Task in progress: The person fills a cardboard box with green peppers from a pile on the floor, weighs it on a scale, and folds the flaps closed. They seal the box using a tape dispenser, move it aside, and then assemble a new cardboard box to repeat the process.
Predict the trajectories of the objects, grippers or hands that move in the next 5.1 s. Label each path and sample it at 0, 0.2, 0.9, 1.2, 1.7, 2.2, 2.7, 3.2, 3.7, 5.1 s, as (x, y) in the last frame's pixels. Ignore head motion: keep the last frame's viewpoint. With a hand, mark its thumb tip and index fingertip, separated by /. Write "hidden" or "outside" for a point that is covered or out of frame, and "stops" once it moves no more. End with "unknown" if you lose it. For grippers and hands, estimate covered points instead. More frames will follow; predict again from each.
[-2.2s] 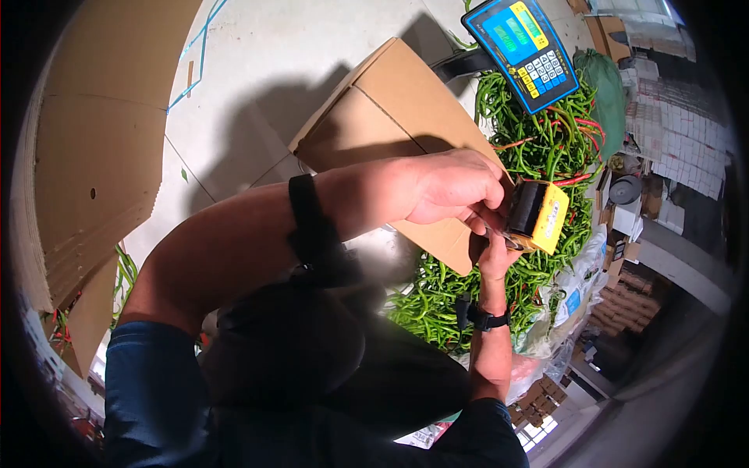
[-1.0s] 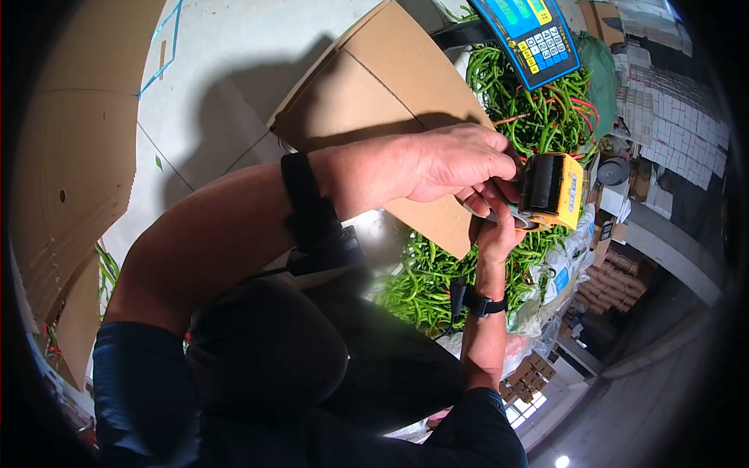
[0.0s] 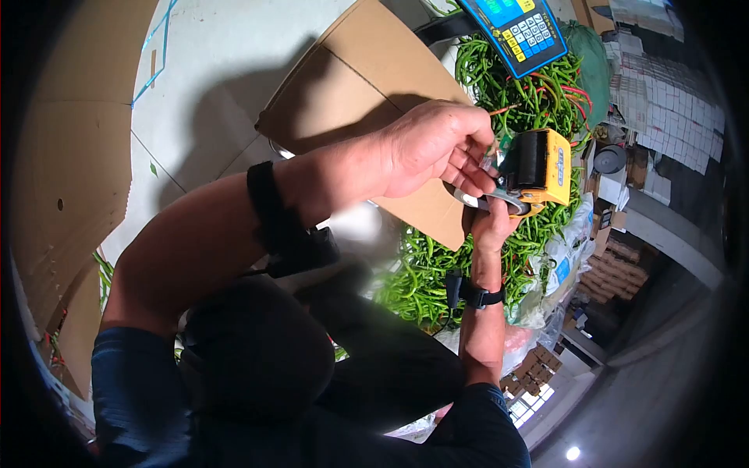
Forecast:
yellow tape dispenser: (530, 171) (527, 171) (514, 168) (514, 169) (509, 171) (510, 173) (498, 167) (499, 165) (498, 164) (461, 145)
left hand: (496, 134)/(493, 151) (506, 153)/(489, 155) (505, 146)/(489, 140) (507, 142)/(485, 145) (508, 130)/(488, 129) (509, 136)/(490, 133) (500, 119)/(470, 134) (497, 138)/(481, 127) (509, 139)/(488, 131) outside
right hand: (491, 191)/(507, 170) (489, 190)/(507, 173) (485, 190)/(502, 174) (487, 188)/(505, 172) (486, 190)/(515, 179) (484, 190)/(513, 180) (487, 189)/(512, 178) (492, 189)/(515, 177) (490, 190)/(514, 177) (475, 182)/(514, 160)

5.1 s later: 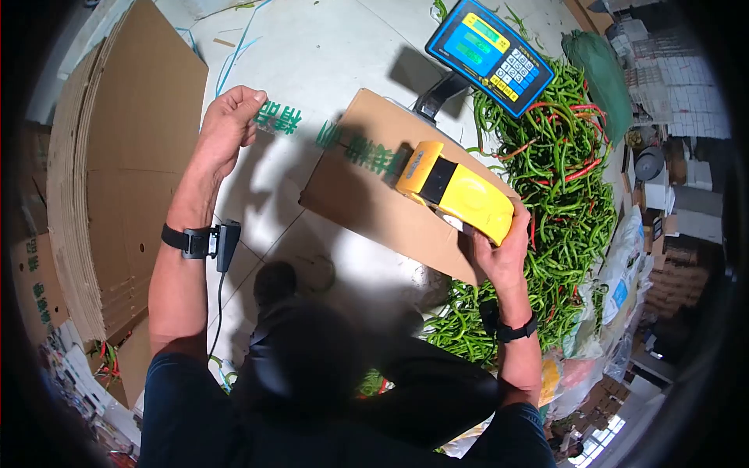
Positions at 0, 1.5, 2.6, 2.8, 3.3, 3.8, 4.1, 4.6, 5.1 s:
yellow tape dispenser: (459, 194) (450, 186) (518, 232) (539, 250) (494, 243) (509, 245) (504, 242) (496, 238) (531, 246)
cardboard box with green print: (400, 185) (400, 185) (412, 188) (420, 192) (429, 197) (429, 197) (429, 197) (432, 205) (361, 158)
left hand: (263, 92)/(261, 104) (317, 100)/(331, 73) (334, 184)/(373, 129) (337, 188)/(377, 131) (401, 210)/(429, 151) (498, 260)/(525, 217) (497, 258)/(524, 220) (498, 258)/(522, 224) (345, 89)/(329, 67)
right hand: (477, 223)/(506, 197) (473, 219)/(494, 186) (544, 257)/(560, 229) (560, 272)/(574, 249) (485, 249)/(500, 236) (499, 260)/(516, 226) (494, 254)/(505, 230) (474, 244)/(477, 239) (532, 257)/(532, 250)

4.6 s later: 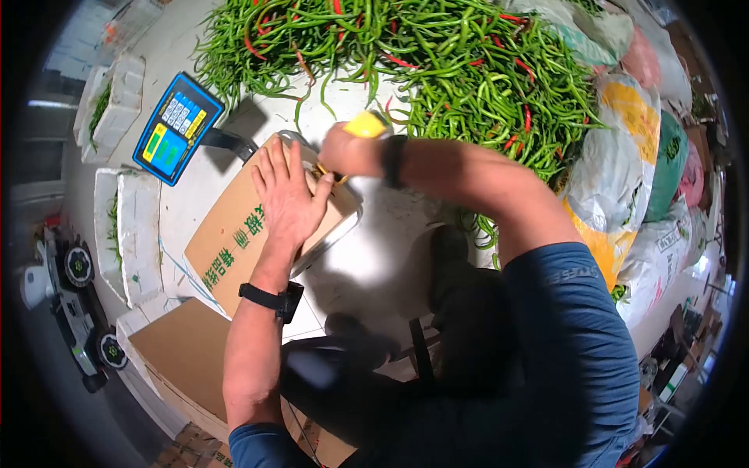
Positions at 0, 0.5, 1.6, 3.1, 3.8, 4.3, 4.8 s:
yellow tape dispenser: (357, 135) (347, 113) (334, 163) (314, 205) (309, 205) (344, 262) (344, 267)
cardboard box with green print: (267, 225) (271, 222) (239, 229) (237, 227) (228, 234) (242, 240) (236, 245)
left hand: (327, 178)/(294, 141) (186, 261)/(180, 257) (175, 254)/(152, 242) (199, 278)/(193, 275) (200, 280)/(162, 261) (195, 303)/(176, 292) (192, 286)/(185, 269)
right hand: (350, 166)/(348, 159) (361, 115)/(361, 107) (348, 170)/(338, 158) (300, 193)/(304, 194) (292, 182)/(302, 190) (331, 235)/(330, 231) (322, 254)/(323, 242)

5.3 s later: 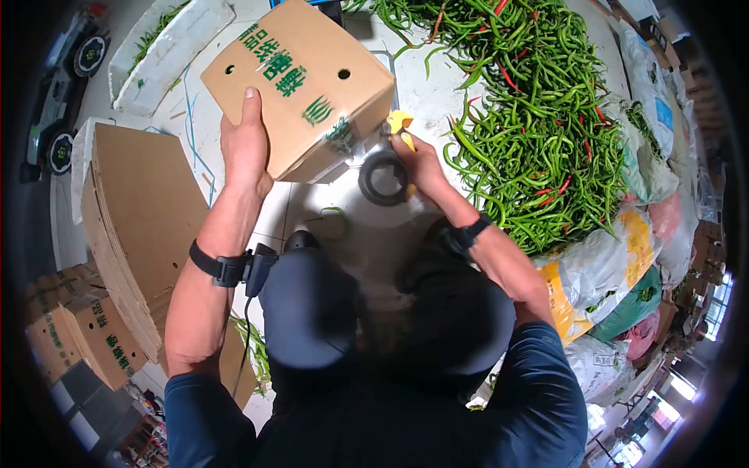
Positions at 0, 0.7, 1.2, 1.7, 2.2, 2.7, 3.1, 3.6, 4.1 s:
yellow tape dispenser: (389, 164) (359, 220) (387, 228) hidden hidden hidden hidden hidden hidden
cardboard box with green print: (301, 91) (298, 88) (285, 77) (226, 133) hidden (75, 370) (72, 365) stops
left hand: (252, 90)/(256, 91) (256, 88)/(249, 93) (365, 112)/(342, 67) (279, 132)/(253, 93) unknown
right hand: (390, 151)/(388, 152) (348, 214)/(351, 209) (409, 191)/(416, 183) (499, 273)/(493, 267) (514, 266)/(506, 263) (468, 335)/(454, 324) (424, 257)/(417, 252) (383, 201)/(380, 198) (454, 211)/(448, 204)

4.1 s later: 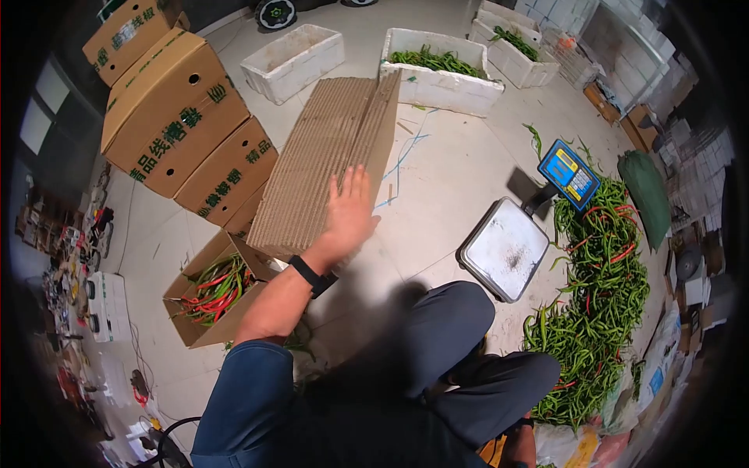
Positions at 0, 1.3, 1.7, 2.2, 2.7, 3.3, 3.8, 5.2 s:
plain foldable cardboard box: (382, 140) (387, 182) (386, 183) (400, 180) (498, 177) (534, 265) (533, 254) (549, 243)
left hand: (376, 217)/(363, 173) (352, 211)/(351, 189) (356, 204)/(345, 196) (388, 213)/(379, 206) (435, 214)/(427, 204) (479, 248)/(481, 236) (502, 206)/(501, 193) (551, 166)/(549, 153)
right hand: (543, 344)/(536, 341) (539, 399)/(538, 394) (538, 392)/(537, 386) (541, 380)/(541, 372) (559, 348)/(557, 345) (634, 282)/(652, 268) (610, 297)/(609, 300) (601, 277)/(604, 265)

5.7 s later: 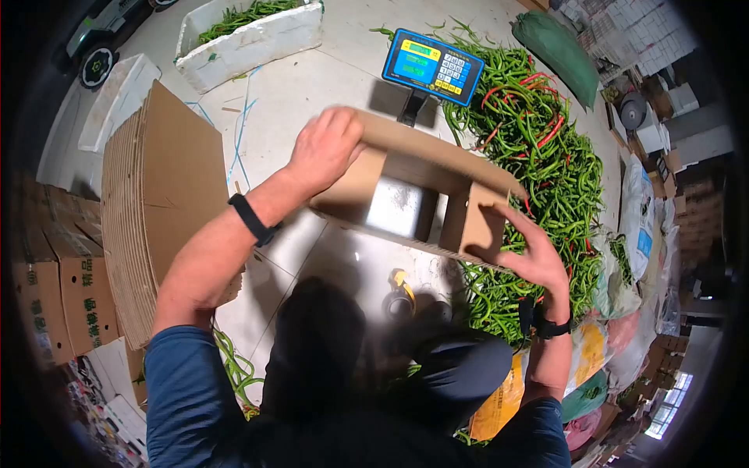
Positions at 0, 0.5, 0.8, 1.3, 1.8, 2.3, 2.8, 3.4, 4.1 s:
yellow tape dispenser: (400, 297) (400, 297) (400, 297) (400, 297) (400, 297) (400, 297) (400, 297) (405, 294) (550, 216)
plain foldable cardboard box: (415, 193) (415, 186) (421, 180) (412, 172) (413, 171) (414, 166) (414, 167) stops
left hand: (358, 155)/(359, 117) (367, 139)/(378, 114) (370, 128)/(378, 104) (352, 130)/(364, 117) (353, 135)/(356, 106) (356, 130)/(359, 106) (357, 132)/(346, 101) stops
right hand: (493, 264)/(501, 206) (512, 246)/(511, 222) (535, 180)/(526, 196) (516, 179)/(528, 176) (500, 171)/(494, 168) (495, 167)/(503, 157) (499, 167)/(496, 165) (410, 303)/(412, 297) (553, 236)/(568, 221)

